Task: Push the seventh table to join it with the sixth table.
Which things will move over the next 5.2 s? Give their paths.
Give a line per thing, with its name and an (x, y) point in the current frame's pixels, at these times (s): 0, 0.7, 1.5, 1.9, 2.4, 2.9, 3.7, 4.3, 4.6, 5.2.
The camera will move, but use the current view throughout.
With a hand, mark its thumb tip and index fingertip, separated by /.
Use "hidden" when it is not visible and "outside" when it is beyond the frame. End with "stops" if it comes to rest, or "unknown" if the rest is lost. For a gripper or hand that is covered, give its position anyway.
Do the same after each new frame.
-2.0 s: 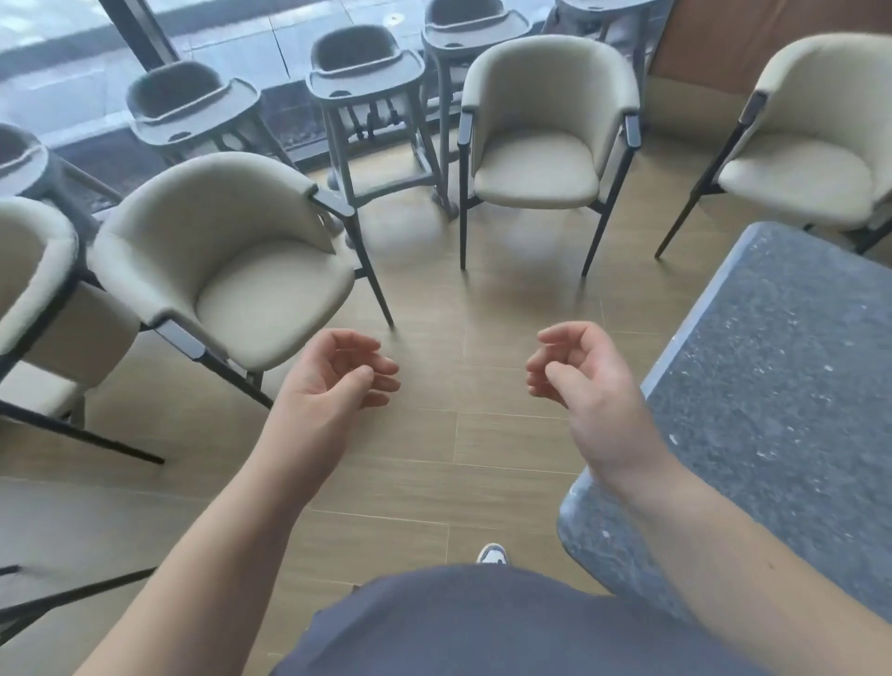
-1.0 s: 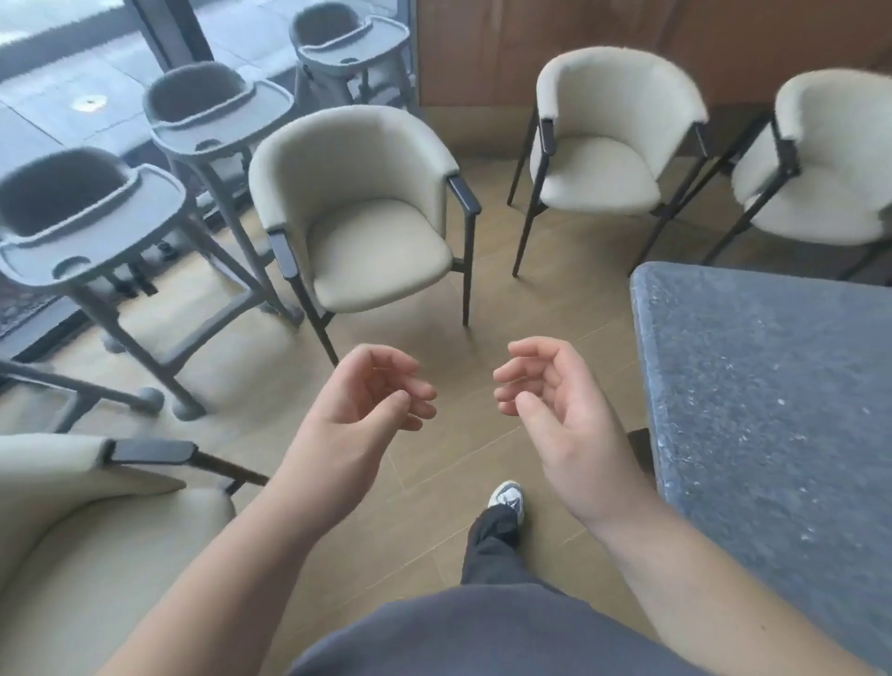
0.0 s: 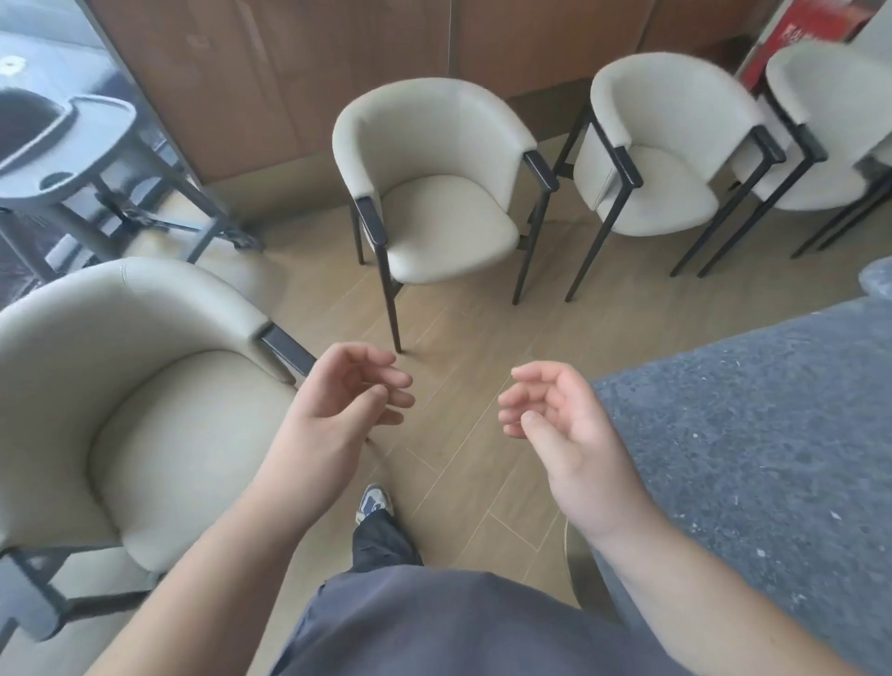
dark speckled square table: (787, 481) (787, 481) (787, 481) (787, 481) (787, 481) (787, 481) (787, 481) (787, 481) (826, 508) (837, 509)
left hand: (378, 393)/(390, 368) (395, 168)/(409, 167) (636, 91)/(650, 86) (717, 51)/(739, 44) (836, 72)/(859, 70) outside outside (840, 295)/(833, 301) (881, 313)/(854, 320) (888, 316)/(842, 334)
right hand: (529, 417)/(512, 380) (489, 212)/(484, 178) (695, 137)/(702, 111) (760, 101)/(772, 75) (852, 122)/(878, 98) outside outside (787, 306)/(785, 311) (801, 341)/(788, 343) (783, 349)/(778, 352)

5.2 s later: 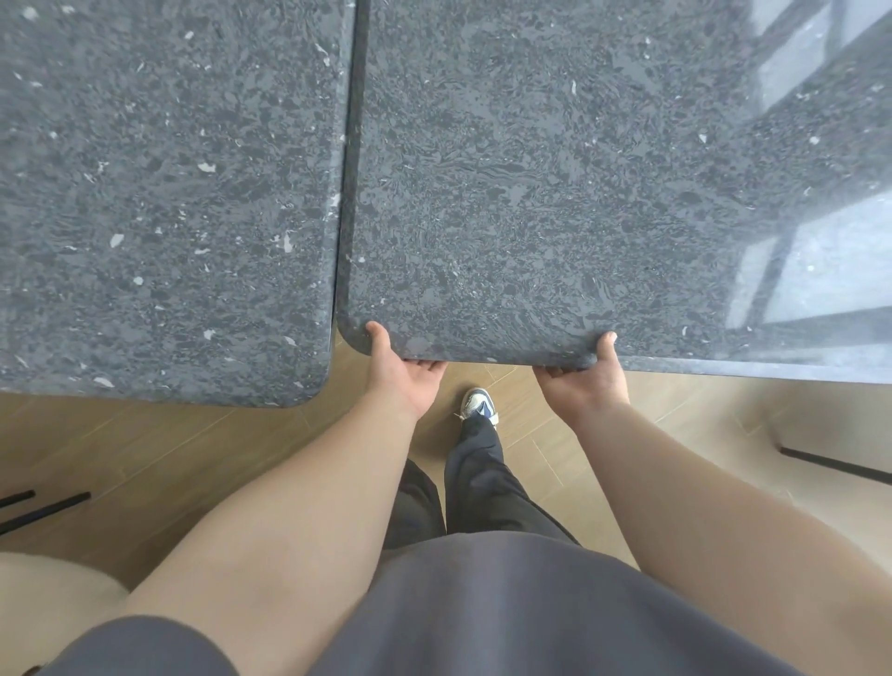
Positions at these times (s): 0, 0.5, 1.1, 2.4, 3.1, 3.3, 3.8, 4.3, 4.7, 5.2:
dark speckled square table: (627, 153) (633, 164) (645, 159) (659, 185) (657, 195) (651, 194) (647, 192) (649, 184) (625, 198) (621, 203)
left hand: (376, 313)/(420, 322) (376, 314)/(419, 319) (379, 325)/(423, 326) (391, 377)/(436, 379) (394, 392)/(442, 395) (395, 390)/(446, 401) (393, 415)/(407, 421) (413, 389)/(429, 403) (409, 404)/(405, 389) (412, 399)/(417, 392)
right hand: (601, 324)/(560, 329) (596, 324)/(567, 333) (595, 332)/(564, 340) (608, 384)/(578, 386) (617, 404)/(580, 398) (617, 402)/(581, 399) (572, 428)/(553, 426) (521, 393)/(493, 403) (514, 389)/(488, 398) (513, 384)/(482, 385)

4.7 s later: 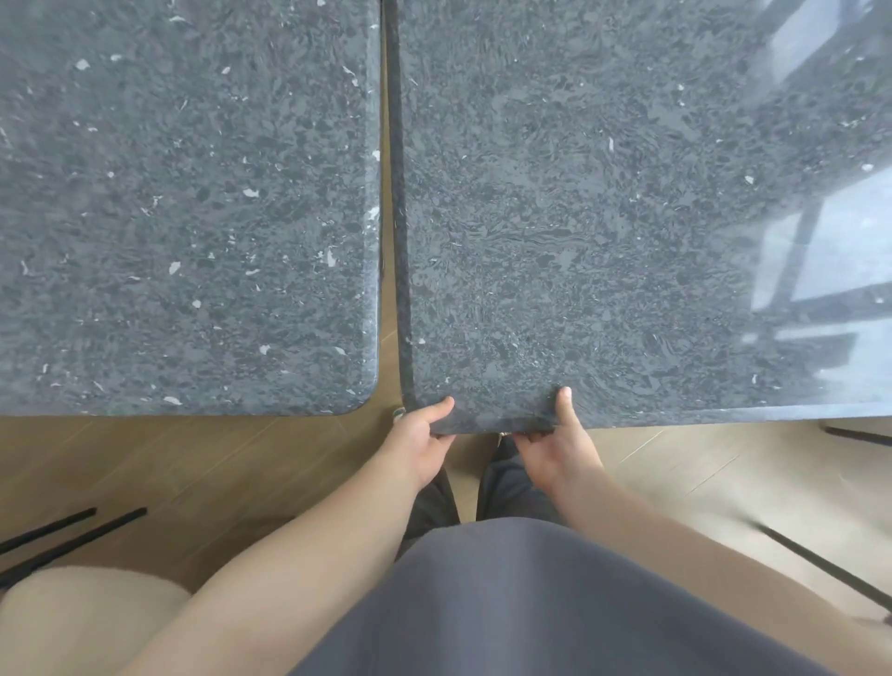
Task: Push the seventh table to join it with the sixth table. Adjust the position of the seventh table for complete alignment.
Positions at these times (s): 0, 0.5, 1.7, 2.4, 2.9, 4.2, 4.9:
dark speckled square table: (655, 188) (654, 193) (666, 197) (660, 166) (638, 130) stops
left hand: (457, 404)/(451, 390) (460, 399)/(463, 392) (431, 383)/(438, 387) (422, 391)/(427, 397) (485, 348)/(507, 330) outside outside
right hand: (558, 384)/(531, 394) (557, 379)/(525, 382) (530, 372)/(503, 382) (527, 374)/(506, 388) (646, 351)/(611, 338) outside outside

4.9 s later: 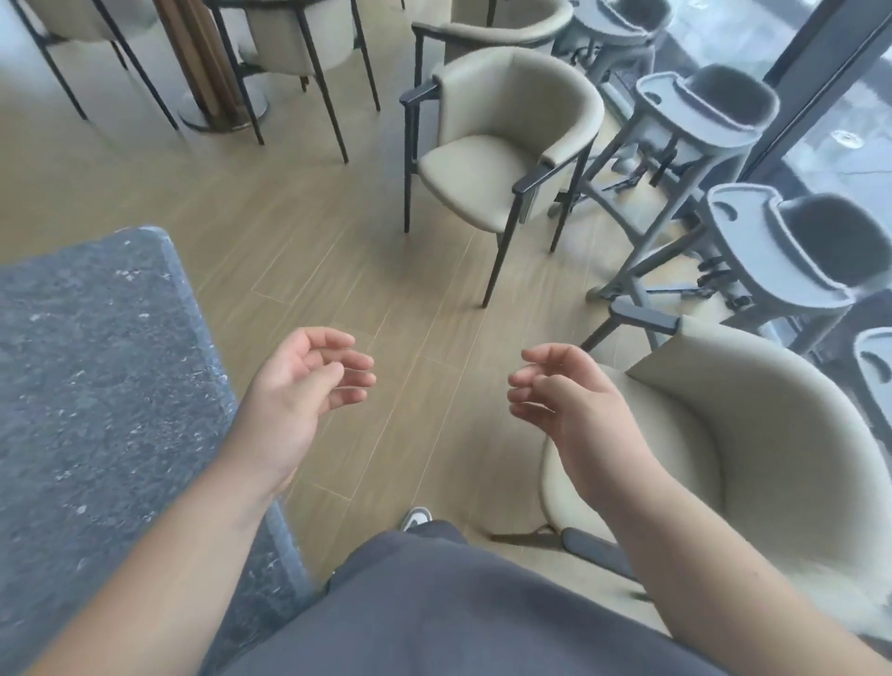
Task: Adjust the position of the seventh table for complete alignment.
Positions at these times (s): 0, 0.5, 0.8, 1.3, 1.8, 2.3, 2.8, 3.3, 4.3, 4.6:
dark speckled square table: (91, 446) (91, 446) (91, 446) (91, 446) (91, 446) (91, 446) (91, 446) (91, 446) (11, 532) (15, 521)
left hand: (330, 369)/(350, 347) (217, 195)/(225, 175) (125, 111)/(132, 91) (24, 10)/outside outside outside outside outside outside outside
right hand: (537, 389)/(520, 361) (349, 161)/(336, 152) (248, 54)/(237, 55) outside outside outside outside outside outside outside

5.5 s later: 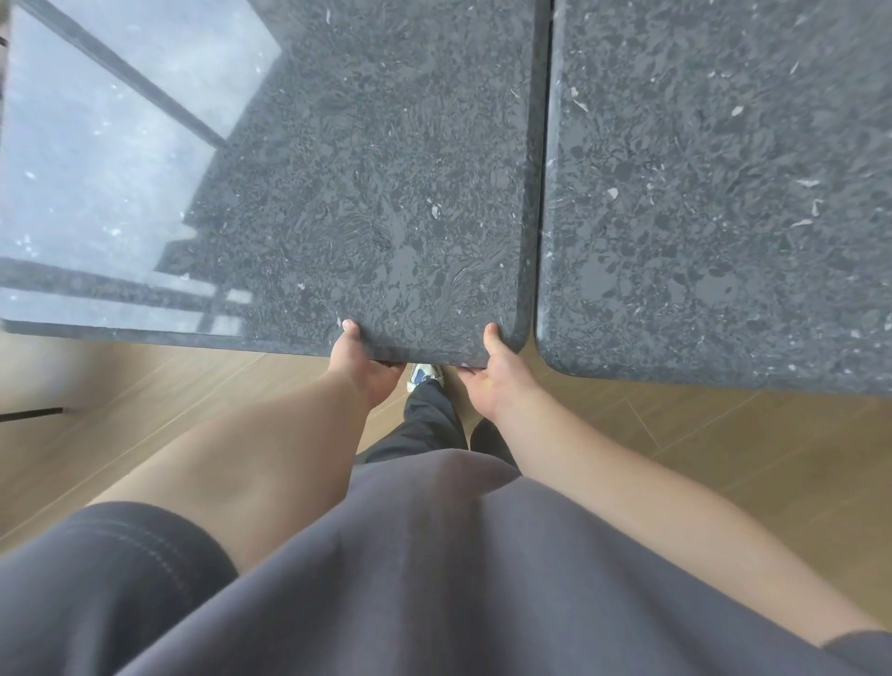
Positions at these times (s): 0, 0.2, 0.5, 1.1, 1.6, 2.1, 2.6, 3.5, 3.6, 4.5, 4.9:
dark speckled square table: (300, 146) (299, 147) (301, 151) (298, 145) (287, 125) (287, 125) (287, 125) (299, 123) (300, 122) (332, 134) (324, 134)
left hand: (362, 313)/(382, 331) (361, 315)/(384, 330) (360, 314)/(384, 330) (360, 313)/(385, 328) (336, 368)/(353, 360) (257, 408)/(279, 393) (267, 361)/(294, 377) (311, 304)/(339, 319) (333, 308)/(361, 324) (367, 316)/(396, 330) (352, 308)/(376, 318)
right hand: (479, 323)/(472, 338) (481, 322)/(476, 335) (482, 322)/(476, 336) (485, 325)/(478, 337) (474, 351)/(468, 353) (371, 394)/(362, 383) (427, 399)/(421, 390) (454, 324)/(459, 328) (459, 329)/(461, 331) (446, 327)/(445, 328) (464, 323)/(464, 327)

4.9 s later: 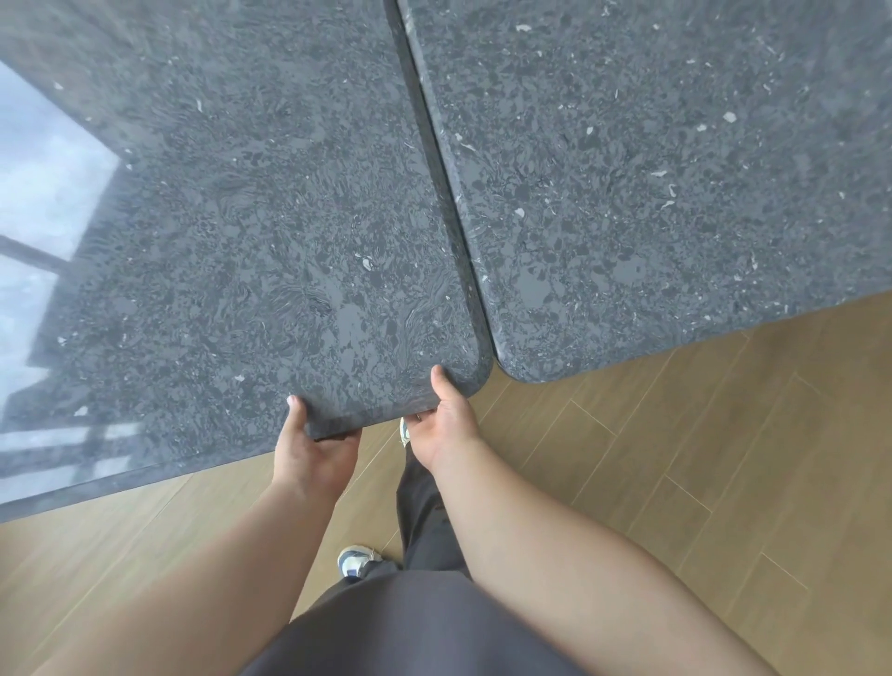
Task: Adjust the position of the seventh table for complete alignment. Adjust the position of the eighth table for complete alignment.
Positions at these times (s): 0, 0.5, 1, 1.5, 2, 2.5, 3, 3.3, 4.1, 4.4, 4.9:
dark speckled square table: (223, 216) (206, 214) (193, 215) (185, 213) (179, 210) (178, 210) (172, 210) (187, 188) stops
left hand: (304, 384)/(330, 388) (303, 389)/(331, 392) (303, 403)/(331, 403) (301, 394)/(328, 403) (304, 396)/(327, 405) (309, 393)/(329, 406) (309, 407)/(341, 420) (196, 530)/(229, 503) outside outside outside
right hand: (426, 363)/(424, 369) (427, 366)/(420, 375) (426, 376)/(419, 387) (436, 371)/(419, 382) (436, 370)/(418, 382) (438, 367)/(425, 384) (438, 375)/(423, 383) (383, 462)/(381, 437) outside outside outside

